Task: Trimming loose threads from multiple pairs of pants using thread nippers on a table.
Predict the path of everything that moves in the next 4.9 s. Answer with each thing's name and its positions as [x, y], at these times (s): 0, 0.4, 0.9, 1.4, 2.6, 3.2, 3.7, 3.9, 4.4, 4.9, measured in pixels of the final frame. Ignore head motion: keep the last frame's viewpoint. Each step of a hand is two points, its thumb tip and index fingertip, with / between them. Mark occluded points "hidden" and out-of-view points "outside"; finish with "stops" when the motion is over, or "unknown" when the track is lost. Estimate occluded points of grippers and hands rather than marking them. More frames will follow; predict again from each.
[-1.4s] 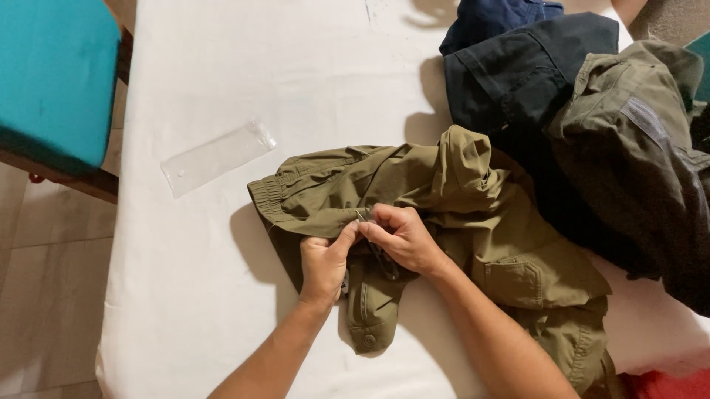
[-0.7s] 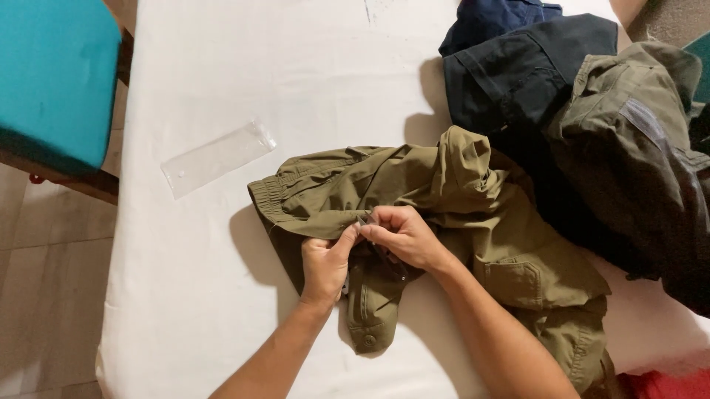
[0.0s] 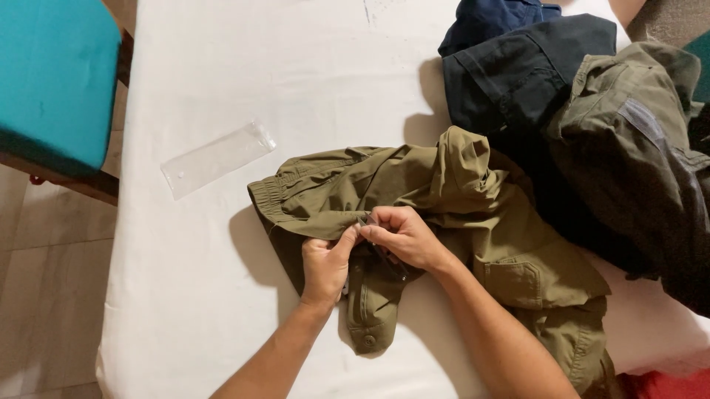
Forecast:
black thread nippers: [384, 248] [384, 248] [381, 248] [385, 246] [394, 227] [391, 222] [408, 207] [403, 214] [393, 220] [393, 224]
left hand: [358, 227]/[349, 214] [357, 227]/[349, 215] [357, 226]/[351, 214] [357, 225]/[357, 220] [369, 235]/[368, 232] [371, 234]/[370, 232] [366, 230]/[370, 229] [357, 236]/[360, 236] [371, 231]/[370, 228] [370, 235]/[368, 233]
right hand: [364, 228]/[375, 238] [364, 228]/[373, 238] [363, 226]/[375, 238] [364, 226]/[379, 237] [367, 227]/[390, 224] [371, 216]/[384, 228] [388, 200]/[407, 213] [374, 225]/[402, 216] [370, 225]/[392, 221] [372, 221]/[394, 229]

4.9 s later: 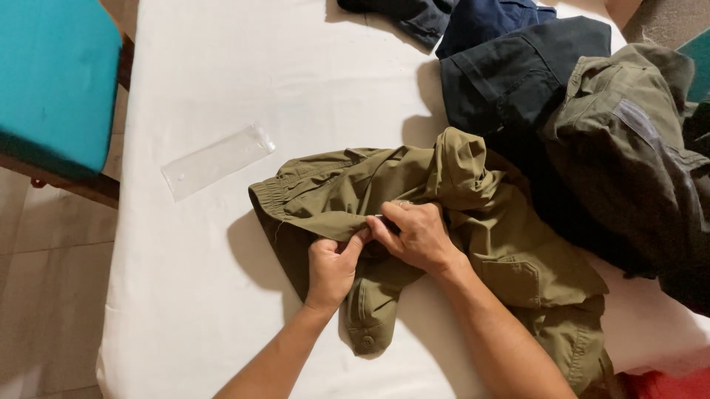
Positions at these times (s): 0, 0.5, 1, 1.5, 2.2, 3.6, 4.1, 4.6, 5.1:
black thread nippers: [393, 224] [397, 215] [389, 221] [390, 222] [407, 205] [414, 213] [421, 206] [421, 209] [427, 203]
right hand: [372, 221]/[394, 229] [374, 222]/[400, 214] [370, 223]/[386, 224] [371, 220]/[390, 225] [390, 197]/[406, 211] [381, 209]/[398, 229] [394, 198]/[413, 223] [390, 204]/[411, 225] [397, 195]/[417, 218]

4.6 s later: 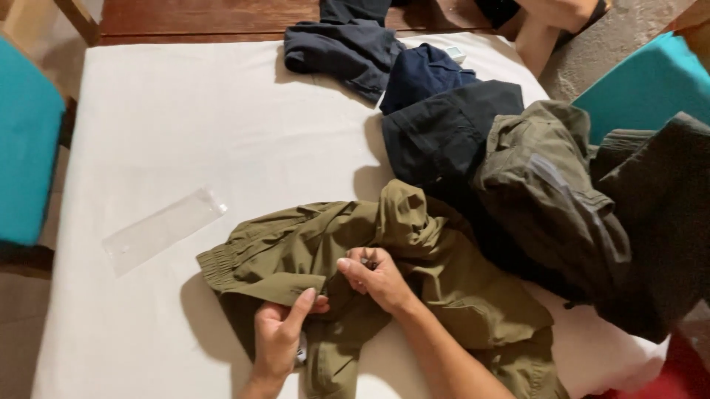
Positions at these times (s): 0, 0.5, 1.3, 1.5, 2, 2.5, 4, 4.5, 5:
olive green cargo pants: [410, 272] [407, 273] [414, 273] [415, 273] [414, 273] [414, 272] [386, 277] stops
black thread nippers: [369, 264] [374, 258] [379, 252] [380, 251] [381, 248] [379, 249] [507, 49] [506, 53] [506, 56]
dark charcoal pants: [354, 10] [354, 10] [354, 10] [354, 10] [354, 10] [354, 10] [427, 28] [423, 28] [419, 28]
left hand: [313, 292]/[321, 296] [313, 290]/[322, 295] [311, 294]/[326, 317] stops
right hand: [339, 262]/[362, 281] [345, 253]/[367, 273] [363, 241]/[373, 261] [360, 240]/[370, 263] [357, 240]/[369, 263] [357, 241]/[370, 262] [524, 8]/[528, 22] unknown

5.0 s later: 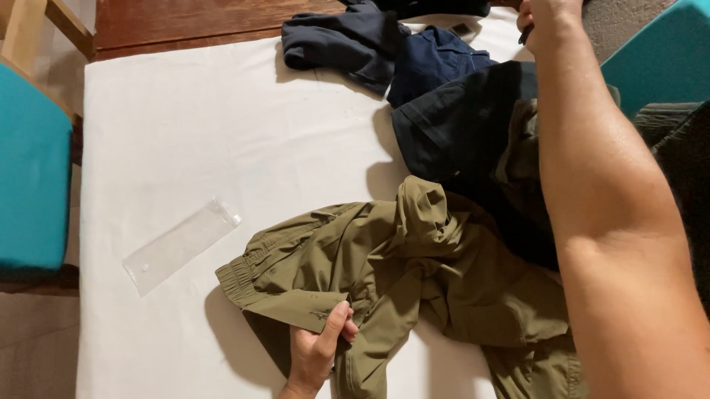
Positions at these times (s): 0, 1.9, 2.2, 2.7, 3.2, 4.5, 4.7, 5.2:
olive green cargo pants: [412, 273] [391, 271] [391, 284] stops
black thread nippers: [526, 30] [412, 135] [325, 221] [346, 211] [361, 204] stops
dark charcoal pants: [427, 8] [386, 58] [373, 92] [386, 88] stops
left hand: [344, 304]/[352, 321] [328, 381]/[325, 351] [256, 214]/[277, 203] [309, 197]/[309, 197] [302, 192]/[308, 200] [328, 207]/[311, 194] [330, 207]/[312, 194] [335, 205]/[318, 193]
right hand: outside [361, 149]/[376, 150] [290, 245]/[298, 224] [314, 203]/[315, 185] [328, 193]/[329, 196] [332, 186]/[330, 180] [328, 196]/[328, 185] [338, 192]/[341, 185]

